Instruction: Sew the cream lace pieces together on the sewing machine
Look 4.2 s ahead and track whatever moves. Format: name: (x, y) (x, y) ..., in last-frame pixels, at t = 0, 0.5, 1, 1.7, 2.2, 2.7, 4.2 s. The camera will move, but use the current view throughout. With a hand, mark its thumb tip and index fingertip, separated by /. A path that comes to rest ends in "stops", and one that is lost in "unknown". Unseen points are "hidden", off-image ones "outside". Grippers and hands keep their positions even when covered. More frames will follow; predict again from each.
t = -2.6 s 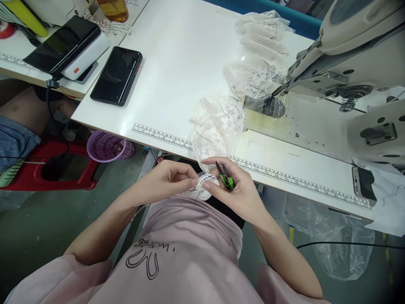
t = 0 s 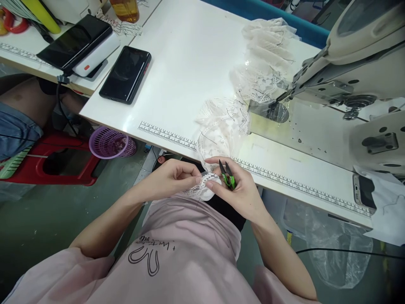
chain of cream lace pieces: (220, 136) (220, 136) (219, 136) (219, 136) (219, 135) (211, 156) (208, 147)
green and black thread snips: (228, 176) (227, 175) (227, 174) (227, 173) (228, 173) (196, 227) (198, 184)
left hand: (205, 181)/(200, 189) (203, 182)/(196, 194) (203, 182)/(196, 193) (200, 178)/(193, 192) (199, 179)/(195, 190) (200, 167)/(209, 176) (189, 188)/(194, 189)
right hand: (208, 182)/(207, 163) (208, 181)/(206, 162) (207, 180)/(206, 162) (208, 179)/(206, 161) (207, 178)/(207, 161) (189, 228)/(177, 225) (201, 181)/(188, 177)

